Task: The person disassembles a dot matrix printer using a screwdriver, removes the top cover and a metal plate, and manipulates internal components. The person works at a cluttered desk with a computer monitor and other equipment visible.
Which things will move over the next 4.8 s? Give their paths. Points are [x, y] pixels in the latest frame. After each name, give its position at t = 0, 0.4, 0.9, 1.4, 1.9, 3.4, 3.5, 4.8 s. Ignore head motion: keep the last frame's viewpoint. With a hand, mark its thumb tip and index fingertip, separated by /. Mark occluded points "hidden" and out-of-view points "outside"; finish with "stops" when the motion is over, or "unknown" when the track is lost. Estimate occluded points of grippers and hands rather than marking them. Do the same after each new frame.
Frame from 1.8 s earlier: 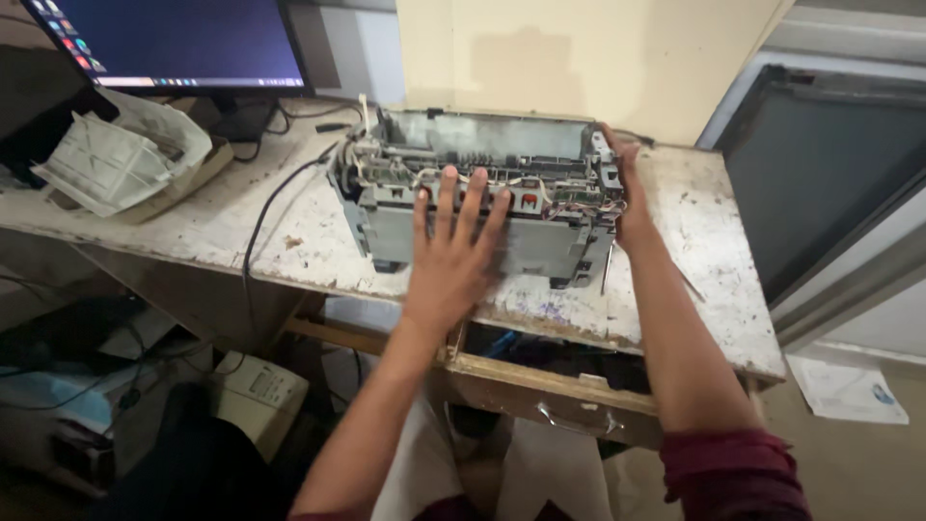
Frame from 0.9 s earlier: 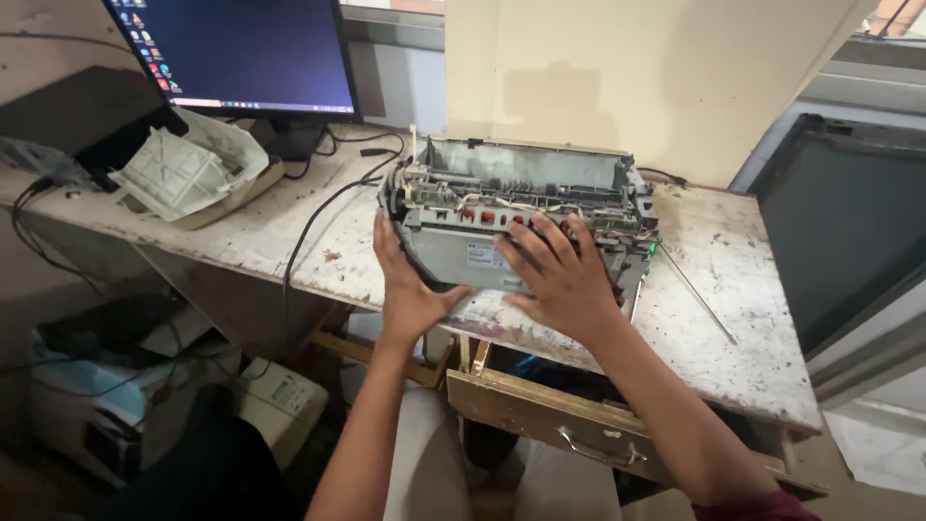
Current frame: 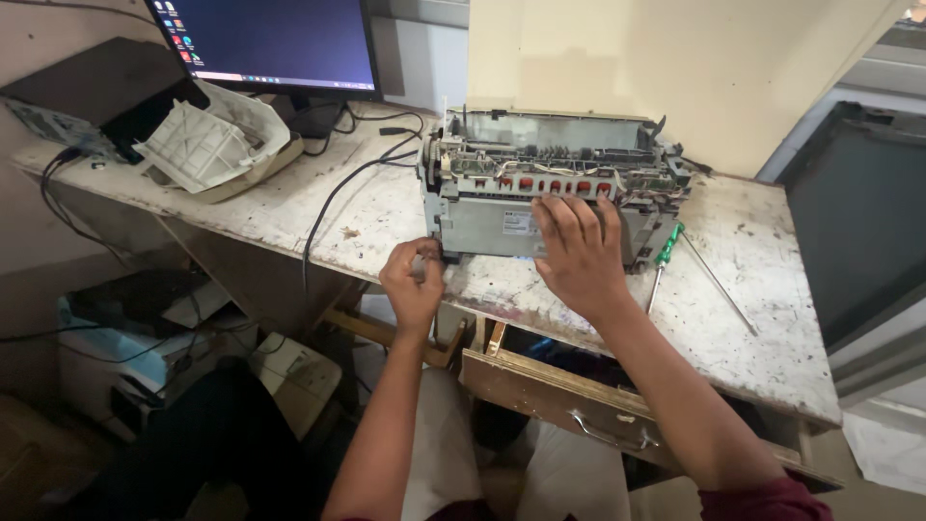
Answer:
long green-handled screwdriver: [708, 271] [708, 271] [708, 271] [708, 271] [742, 253] [700, 325] [655, 336] [617, 345]
left hand: [428, 257]/[432, 244] [437, 255]/[431, 235] [436, 254]/[434, 248] [448, 251]/[438, 252] [540, 281]/[519, 234] [569, 227]/[589, 201] [572, 225]/[585, 201] [572, 236]/[589, 203]
right hand: [537, 259]/[539, 204] [539, 257]/[537, 206] [534, 257]/[534, 209] [730, 164]/[747, 168] [717, 263]/[726, 261] [662, 296]/[656, 297] [637, 322]/[640, 317] [610, 329]/[610, 332]

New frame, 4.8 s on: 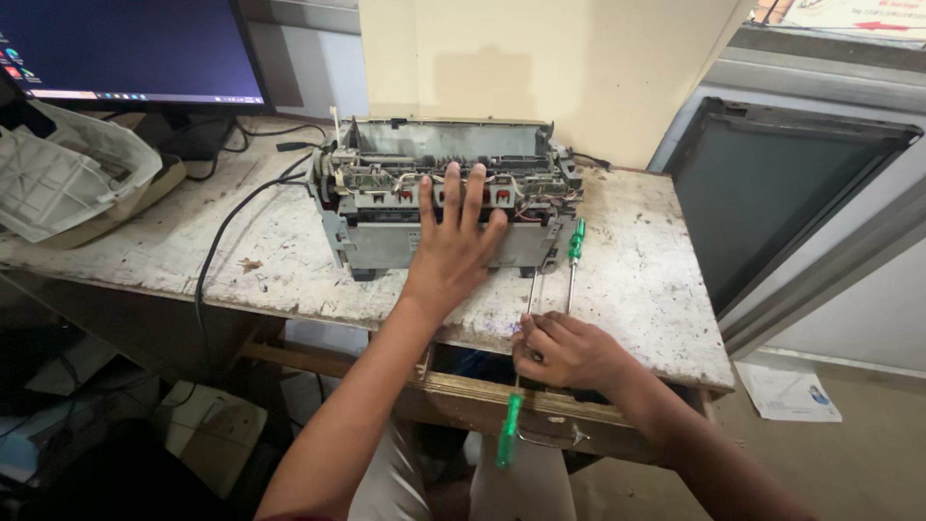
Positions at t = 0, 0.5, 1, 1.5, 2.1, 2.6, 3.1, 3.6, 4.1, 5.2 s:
long green-handled screwdriver: [521, 362] [628, 296] [532, 365] [641, 287] [559, 356] [552, 361] [594, 341] [583, 332] [634, 299] [465, 298]
left hand: [480, 248]/[491, 215] [483, 253]/[492, 214] [481, 251]/[492, 214] [484, 262]/[494, 213] [485, 265]/[495, 205] [511, 230]/[494, 213] [514, 232]/[485, 215] [507, 232]/[484, 213] [442, 216]/[426, 203] [355, 236]/[343, 230]
right hand: [525, 337]/[525, 340] [584, 283]/[584, 285] [531, 331]/[540, 338] [587, 279]/[591, 279] [539, 320]/[557, 329] [537, 321]/[557, 337] [561, 310]/[570, 325] [548, 304]/[558, 318] [576, 280]/[586, 284] [426, 295]/[418, 284]

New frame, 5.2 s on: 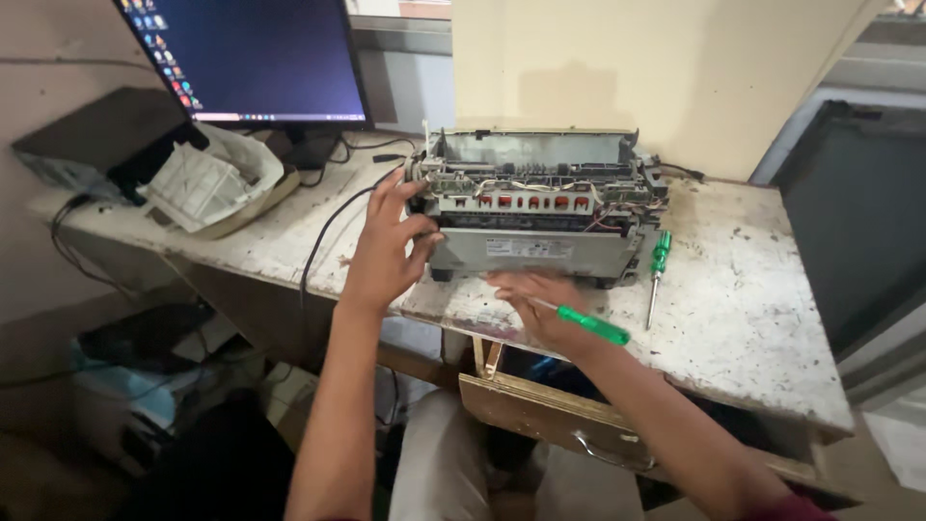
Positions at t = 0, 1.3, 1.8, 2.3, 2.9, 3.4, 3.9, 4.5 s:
long green-handled screwdriver: [541, 302] [460, 362] [473, 345] [480, 355] [482, 367] [483, 362] [491, 357] [491, 361]
right hand: [503, 297]/[496, 286] [458, 341]/[453, 322] [474, 323]/[457, 309] [479, 335]/[458, 320] [466, 347]/[458, 330] [468, 338]/[463, 325] [478, 335]/[466, 325] [474, 341]/[467, 326]

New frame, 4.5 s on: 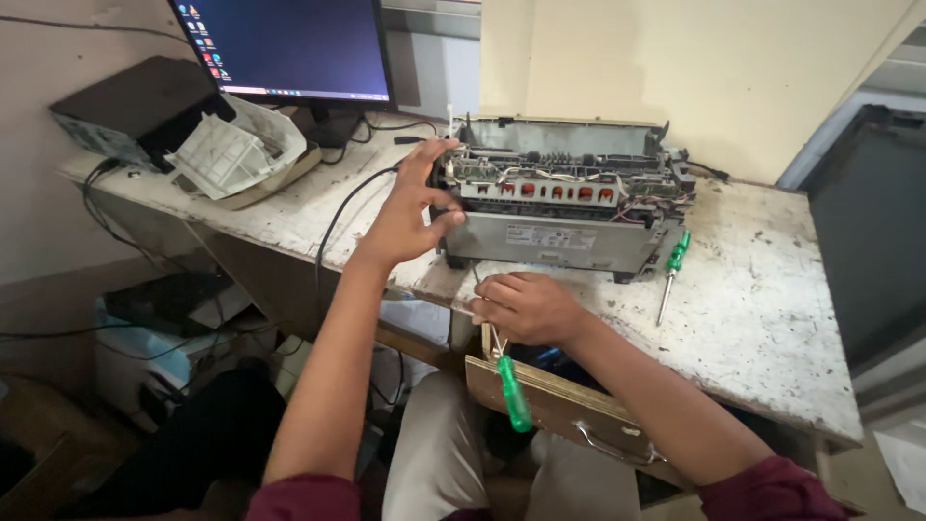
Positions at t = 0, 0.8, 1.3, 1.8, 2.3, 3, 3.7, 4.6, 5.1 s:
opened gray printer chassis: [561, 200] [558, 192] [558, 190] [558, 191] [552, 194] stops
long green-handled screwdriver: [496, 342] [496, 380] [878, 232] [808, 220] [765, 241] [746, 229] [771, 275] [716, 332] [641, 363]
left hand: [459, 225]/[451, 216] [462, 215]/[456, 211] [467, 204]/[450, 204] [492, 209]/[465, 191] [586, 250]/[630, 198] [588, 238]/[612, 202] [599, 256]/[610, 202] [584, 251]/[607, 208] [586, 249]/[608, 210]
right hand: [480, 321]/[474, 305] [483, 347]/[479, 330] [812, 242]/[774, 247] [765, 239]/[731, 250] [716, 249]/[700, 256] [714, 232]/[732, 228] [718, 261]/[739, 271] [668, 297]/[676, 304] [625, 323]/[642, 334]

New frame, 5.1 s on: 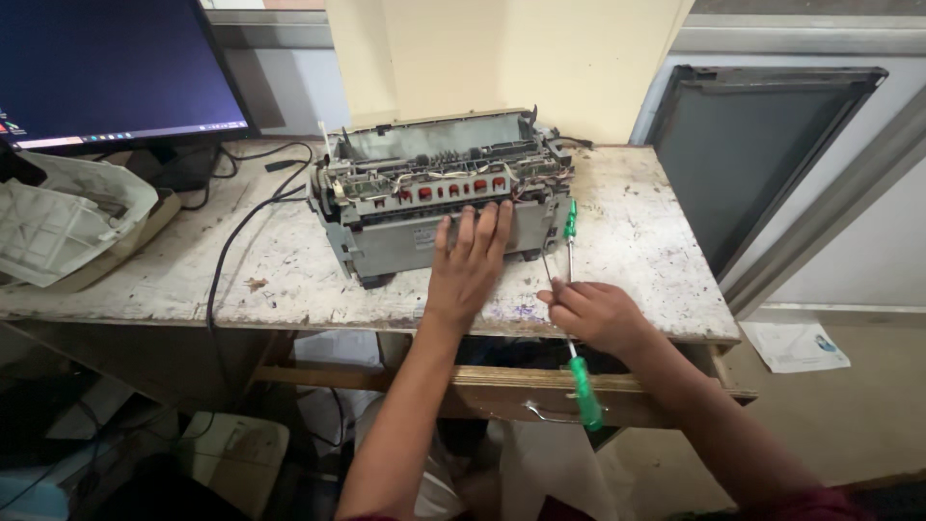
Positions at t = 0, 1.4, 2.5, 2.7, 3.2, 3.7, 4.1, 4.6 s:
long green-handled screwdriver: [567, 336] [604, 320] [579, 331] [576, 335] [614, 318] [659, 290] [662, 267] [654, 282]
right hand: [544, 302]/[562, 308] [572, 288]/[564, 293] [553, 296]/[551, 295] [550, 294]/[549, 296] [564, 278]/[579, 288] [590, 253]/[605, 260] [586, 252]/[608, 255] [583, 267]/[607, 277]

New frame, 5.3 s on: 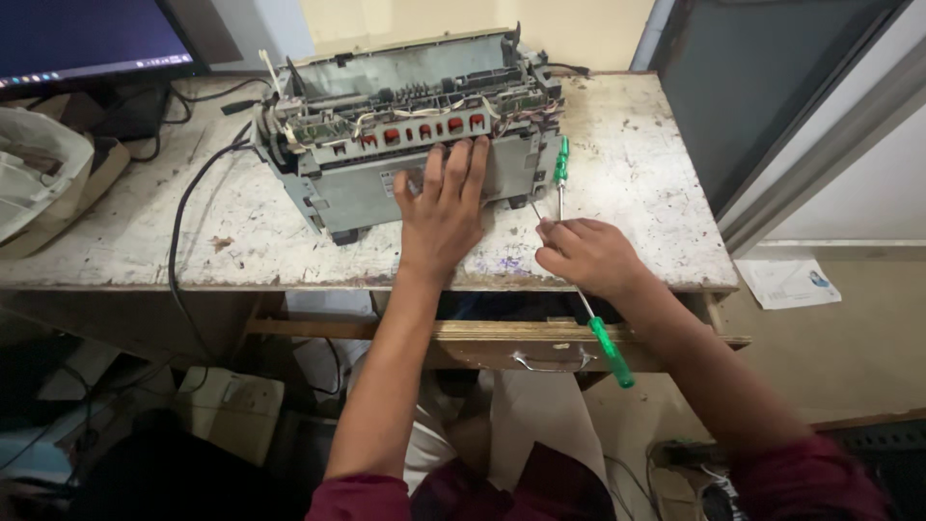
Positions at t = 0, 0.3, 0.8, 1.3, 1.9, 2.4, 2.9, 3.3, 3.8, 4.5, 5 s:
long green-handled screwdriver: [579, 292] [581, 292] [598, 271] [611, 252] [642, 114] [651, 94] [650, 95] [644, 101] [646, 90] [593, 191] [593, 191]
left hand: [473, 189]/[479, 139] [471, 189]/[477, 139] [467, 187]/[475, 136] [462, 184]/[470, 134] [466, 182]/[473, 133] [465, 177]/[475, 134] [476, 185]/[480, 134] [472, 176]/[479, 122] [488, 149]/[470, 128] [474, 154]/[472, 133] [469, 157]/[469, 128]
right hand: [544, 240]/[550, 250] [550, 237]/[555, 249] [563, 232]/[569, 238] [551, 217]/[562, 221] [593, 153]/[611, 129] [605, 135]/[606, 119] [603, 139]/[604, 123] [594, 142]/[598, 128] [591, 139]/[594, 129] [577, 149]/[583, 147] [543, 146]/[547, 133]

